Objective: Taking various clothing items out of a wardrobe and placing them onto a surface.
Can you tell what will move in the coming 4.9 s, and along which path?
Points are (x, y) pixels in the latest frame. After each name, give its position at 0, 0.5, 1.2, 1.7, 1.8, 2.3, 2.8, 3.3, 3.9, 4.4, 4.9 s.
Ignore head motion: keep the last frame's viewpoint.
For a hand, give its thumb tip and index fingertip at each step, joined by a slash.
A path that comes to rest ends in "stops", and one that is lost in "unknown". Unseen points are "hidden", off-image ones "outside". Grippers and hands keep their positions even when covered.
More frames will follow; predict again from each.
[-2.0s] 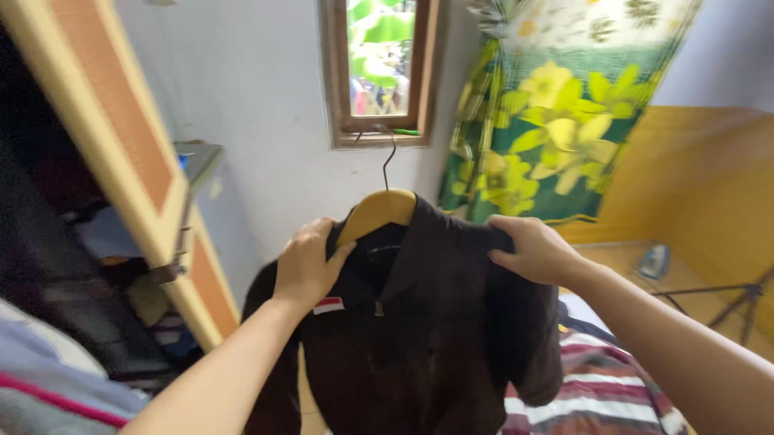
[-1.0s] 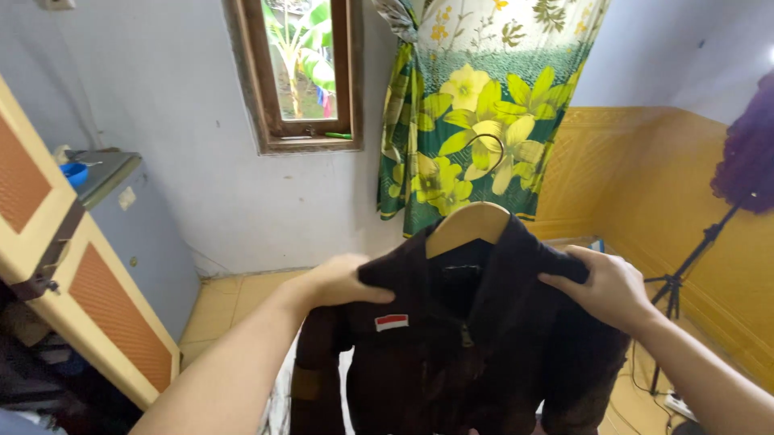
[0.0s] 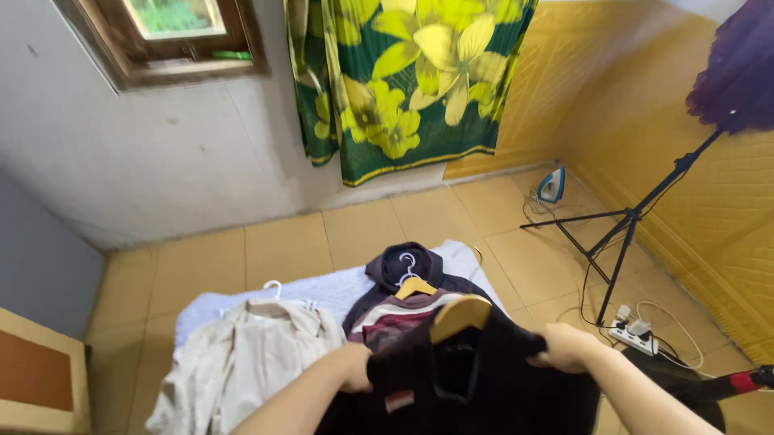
black jacket with flag patch on wooden hanger: (466, 393) (442, 340) stops
left hand: (366, 390)/(367, 369) (378, 295)/(372, 277) (197, 377)/(172, 340) outside outside outside outside outside unknown
right hand: (533, 368)/(537, 355) (480, 284)/(481, 261) (317, 322)/(311, 270) (74, 433)/(55, 362) outside outside outside unknown

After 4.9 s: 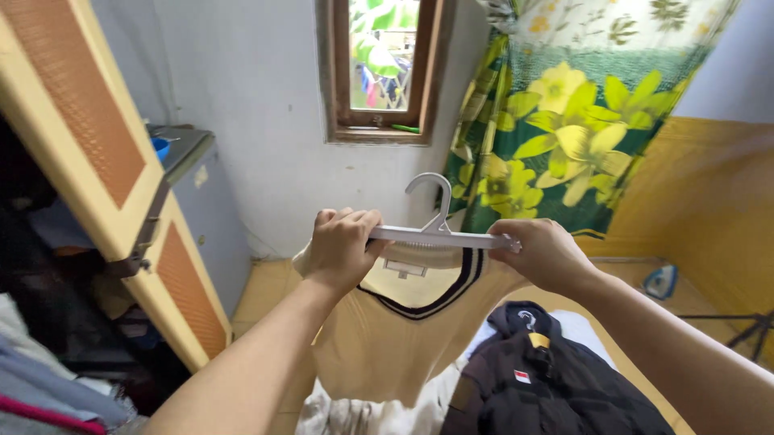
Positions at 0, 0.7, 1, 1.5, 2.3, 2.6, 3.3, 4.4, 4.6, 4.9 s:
cream V-neck vest with dark trim on hanger: (393, 326) (572, 338) (593, 363) (503, 410) (482, 405) (469, 397) stops
cream round-neck knit top on hanger: (30, 338) (30, 338) (30, 338) (30, 338) (30, 338) (30, 338) (30, 338) outside outside outside
left hand: (390, 239)/(377, 230) (529, 244)/(498, 215) (557, 358)/(553, 353) (444, 408)/(433, 408) (468, 350)/(461, 329) (399, 382)/(394, 359) (94, 337)/(63, 304) outside outside outside
right hand: (491, 256)/(492, 237) (670, 235)/(677, 222) (718, 279)/(728, 265) (585, 383)/(579, 381) (529, 372)/(521, 339) (492, 383)/(487, 343) (244, 317)/(241, 268) outside outside outside

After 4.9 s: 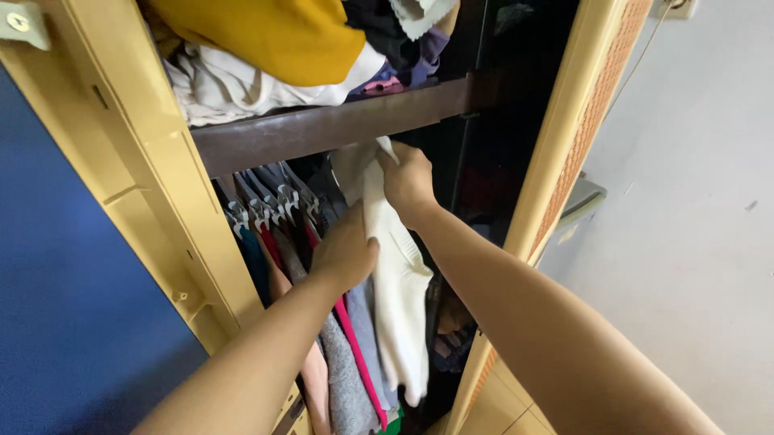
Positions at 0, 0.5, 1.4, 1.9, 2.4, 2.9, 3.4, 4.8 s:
cream round-neck knit top on hanger: (397, 272) (378, 303) (404, 279) (470, 386) outside hidden hidden outside
left hand: (370, 233)/(360, 199) (355, 229)/(347, 184) (372, 211)/(364, 194) (430, 246)/(406, 200) outside/(666, 425) unknown
right hand: (377, 154)/(377, 157) (346, 167)/(353, 157) (397, 169)/(390, 177) (551, 309)/(519, 308) outside unknown

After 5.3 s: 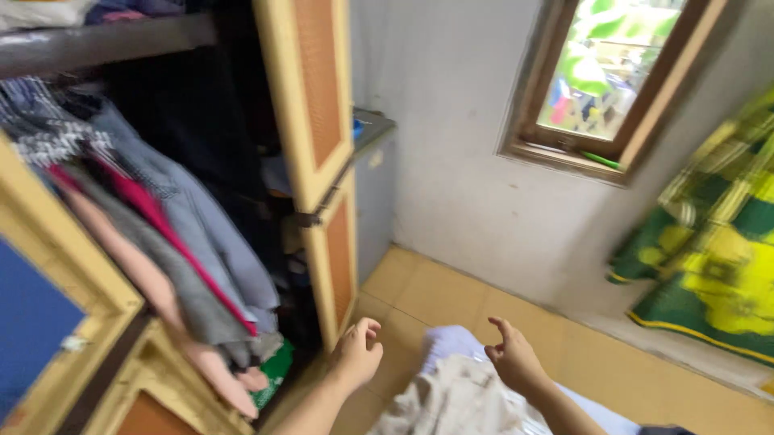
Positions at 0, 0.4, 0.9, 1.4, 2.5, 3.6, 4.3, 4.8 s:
lavender blazer on black hanger: (236, 260) (236, 260) (236, 260) (235, 236) (373, 304) outside (493, 420) (474, 417)
left hand: (376, 345)/(376, 330) (240, 253)/(234, 234) (183, 173)/(176, 148) (166, 163)/(161, 138) (341, 201)/(337, 157) (379, 418)/(389, 402) (489, 371)/(489, 340) (461, 352)/(465, 339)
right hand: (487, 348)/(491, 319) (334, 262)/(339, 236) (204, 184)/(209, 164) (178, 171)/(188, 165) (438, 277)/(448, 260) outside outside/(590, 409) (559, 412)/(577, 366)

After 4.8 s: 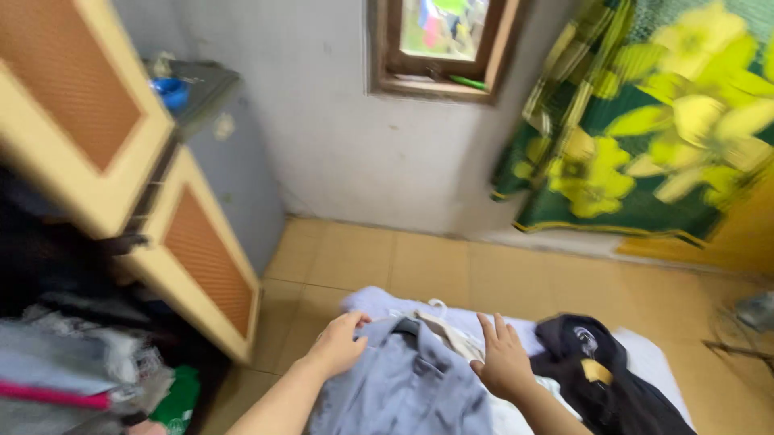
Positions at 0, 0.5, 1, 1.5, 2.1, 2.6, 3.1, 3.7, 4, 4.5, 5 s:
denim jacket on black hanger: outside outside outside outside outside (197, 368) outside outside outside outside outside
left hand: (364, 339)/(367, 321) (212, 322)/(200, 289) outside outside outside (56, 258)/outside (460, 258)/(413, 210) (761, 282)/(706, 212) outside outside outside
right hand: (470, 361)/(480, 310) (341, 319)/(332, 261) outside outside outside (235, 272)/(250, 235) outside outside outside unknown

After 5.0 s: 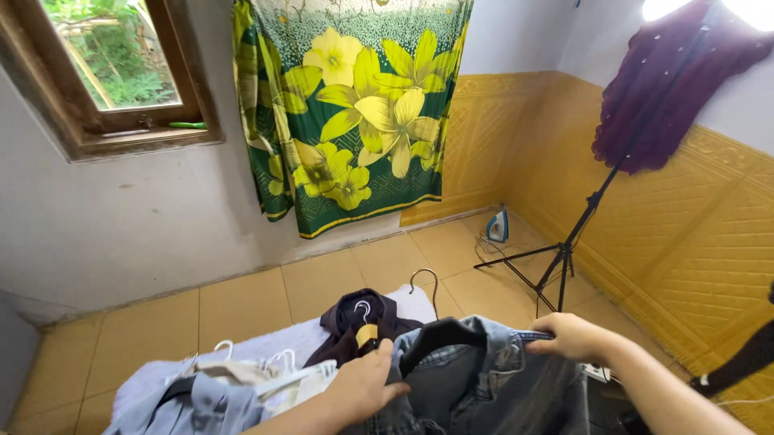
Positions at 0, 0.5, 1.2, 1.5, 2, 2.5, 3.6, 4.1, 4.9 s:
denim jacket on black hanger: (484, 393) (394, 332) (328, 391) stops
left hand: (408, 390)/(388, 344) (362, 319)/(354, 294) (258, 408)/(256, 396) outside outside unknown
right hand: (528, 350)/(529, 341) (424, 328)/(427, 299) (391, 343)/(391, 307) (274, 349)/(274, 307) outside outside unknown

